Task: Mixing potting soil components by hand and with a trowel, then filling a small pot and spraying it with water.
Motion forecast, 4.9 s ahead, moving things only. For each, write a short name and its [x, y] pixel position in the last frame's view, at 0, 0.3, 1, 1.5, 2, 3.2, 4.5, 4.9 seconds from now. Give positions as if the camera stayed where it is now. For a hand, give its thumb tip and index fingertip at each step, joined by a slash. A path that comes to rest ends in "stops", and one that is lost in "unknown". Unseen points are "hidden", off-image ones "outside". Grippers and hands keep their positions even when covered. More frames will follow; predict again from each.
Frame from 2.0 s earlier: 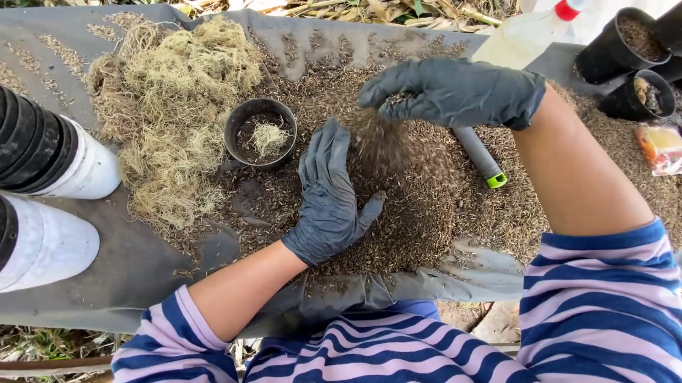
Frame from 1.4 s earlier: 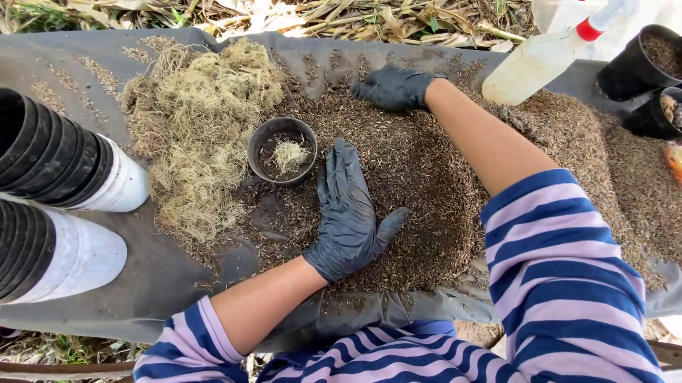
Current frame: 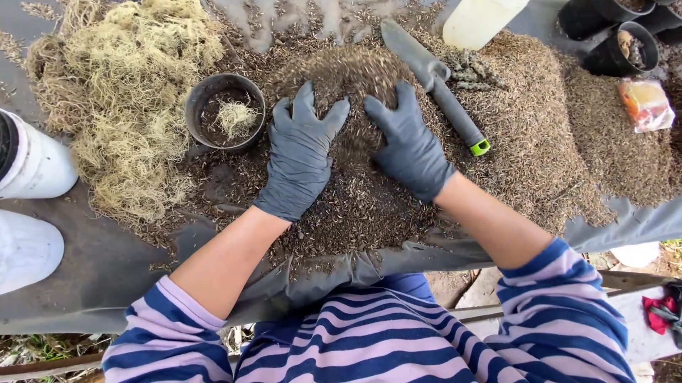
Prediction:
left hand: [352, 136]/[306, 87] [319, 159]/[353, 114] [355, 157]/[319, 95] [363, 161]/[318, 94] [365, 168]/[314, 96] [268, 107]/[262, 64] [355, 164]/[317, 97] [343, 169]/[339, 118]
right hand: [375, 150]/[363, 106] [371, 104]/[368, 104] [408, 130]/[411, 122] [399, 71]/[397, 72] [349, 27]/[343, 19] [346, 204]/[324, 197] [421, 111]/[417, 89] [352, 95]/[351, 66]

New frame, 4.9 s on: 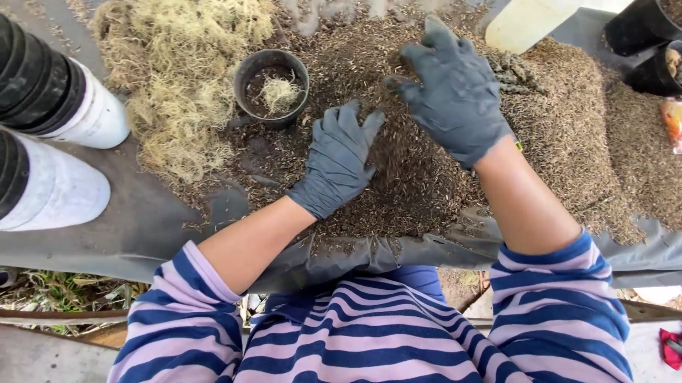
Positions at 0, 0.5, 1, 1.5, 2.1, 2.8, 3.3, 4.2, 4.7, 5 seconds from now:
left hand: [374, 159]/[378, 108] [378, 157]/[359, 126] [379, 156]/[364, 123] [355, 103]/[363, 91] [364, 102]/[368, 75] [423, 132]/[376, 68] [401, 21]/outside [451, 5]/[429, 7] [444, 54]/[429, 46] [454, 31]/[456, 19]
right hand: [397, 84]/[398, 57] [266, 130]/[237, 50] [266, 124]/[261, 21] [357, 242]/[332, 219] [373, 139]/[362, 96] [435, 110]/[432, 88] [445, 113]/[436, 91] [506, 80]/[520, 51] [499, 81]/[510, 55] [521, 73]/[534, 47]

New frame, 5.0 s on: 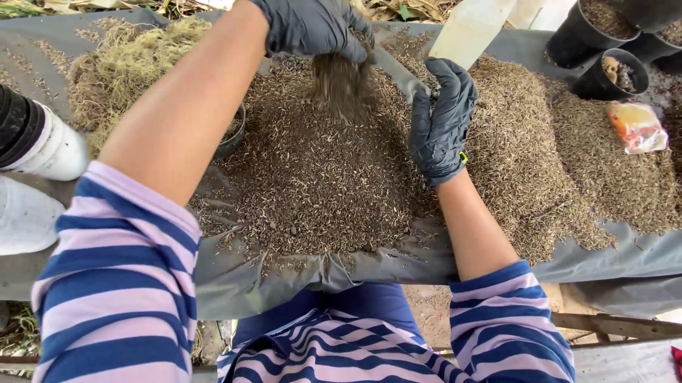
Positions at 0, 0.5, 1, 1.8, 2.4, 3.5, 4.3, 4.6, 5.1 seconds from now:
gray garden trowel with green accents: [413, 90] [413, 90] [418, 100] [424, 100] [437, 84] [424, 89] [429, 97] [414, 111] [422, 95]
left hand: [369, 56]/[375, 47] [411, 100]/[406, 78] [356, 108]/[360, 105] [368, 118]/[373, 113] [419, 158]/[431, 121] [367, 189]/[378, 118] [382, 182]/[389, 174] [349, 140]/[367, 128] [388, 201]/[399, 168]
right hand: [424, 86]/[434, 63] [426, 81]/[434, 68] [408, 110]/[430, 124] [421, 111]/[441, 102] [437, 82]/[446, 87] [410, 102]/[421, 91] [428, 109]/[435, 95] [409, 124]/[416, 128] [415, 117]/[432, 99]

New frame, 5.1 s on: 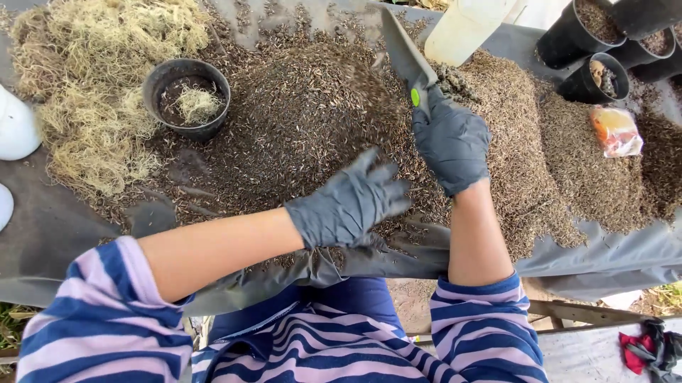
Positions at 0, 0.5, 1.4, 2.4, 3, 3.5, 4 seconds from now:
gray garden trowel with green accents: [419, 88] [382, 95] [395, 149] [433, 72] [465, 108] [402, 120] [430, 124]
small black plastic pot: [188, 98] [188, 98] [188, 98] [188, 98] [185, 100] [229, 58] [255, 86]
left hand: [381, 199]/[394, 164] [347, 158]/[341, 171] [317, 206]/[275, 121] [251, 156]/[213, 86] [224, 129]/[101, 52] [260, 89]/[145, 6] [285, 113]/[181, 17]
right hand: [411, 111]/[428, 93] [380, 110]/[381, 82] [389, 173]/[401, 134] [447, 78]/[448, 88] [473, 110]/[486, 104] [397, 125]/[405, 118] [440, 124]/[441, 118]

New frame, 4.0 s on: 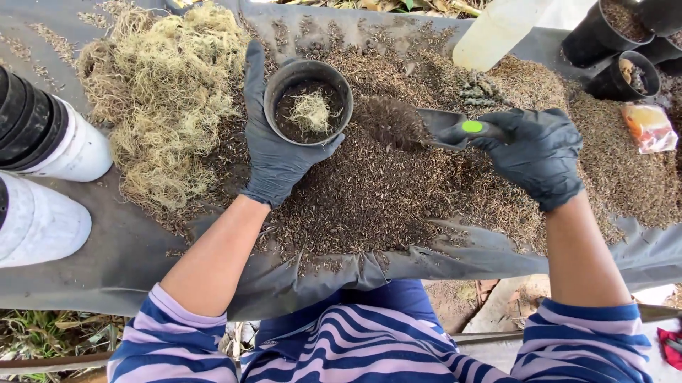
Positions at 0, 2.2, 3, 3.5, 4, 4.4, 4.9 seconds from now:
gray garden trowel with green accents: [469, 129] [511, 43] [484, 88] [423, 44] [369, 49] [395, 43] [390, 85]
small black plastic pot: [308, 103] [301, 94] [314, 102] [314, 103] [315, 105] [312, 102] [330, 108]
left hand: [341, 127]/[258, 49] [328, 120]/[269, 63] [341, 130]/[280, 74] [337, 137]/[289, 72] [334, 132]/[289, 73] [335, 128]/[286, 74] [343, 145]/[315, 79]
right hand: [480, 129]/[480, 123] [548, 46]/[564, 11] [496, 86]/[524, 63] [469, 30]/[482, 8] [441, 13]/outside outside/[482, 21] [489, 47]/[533, 51]

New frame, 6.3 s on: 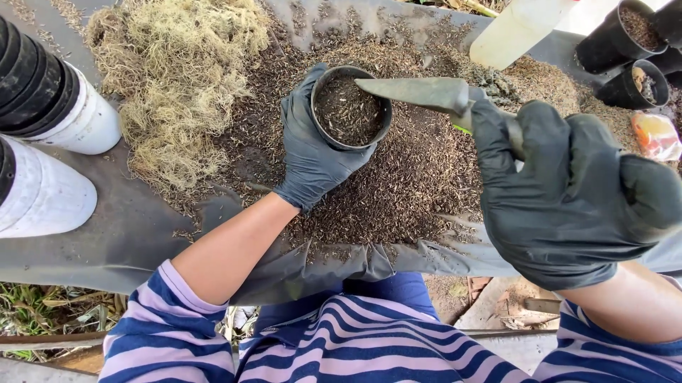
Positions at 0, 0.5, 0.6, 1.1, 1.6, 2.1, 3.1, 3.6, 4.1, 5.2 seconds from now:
gray garden trowel with green accents: [471, 104] [460, 104] [464, 100] [520, 94] [484, 137] [472, 142] stops
small black plastic pot: [351, 109] [351, 110] [351, 110] [349, 111] [311, 82] [350, 116] [350, 118] stops
white spray bottle with red nozzle: [520, 31] [520, 31] [520, 31] [520, 31] [520, 31] [528, 26] [466, 181] [488, 183] [425, 181] [419, 206]
left hand: [385, 133]/[330, 74] [381, 137]/[331, 75] [380, 138]/[329, 76] [380, 137]/[325, 74] [344, 105]/[282, 51] [366, 152]/[335, 74] [374, 153]/[340, 79] [375, 153]/[342, 79] [376, 149]/[336, 73] [375, 152]/[340, 79]
right hand: [504, 139]/[541, 154] [477, 109]/[523, 143] [475, 95]/[512, 114] [524, 76]/[567, 96] [489, 147]/[498, 149] [548, 3]/outside [527, 170]/[520, 172] [546, 171]/[530, 158] [469, 163]/[455, 177] [447, 151]/[443, 125]

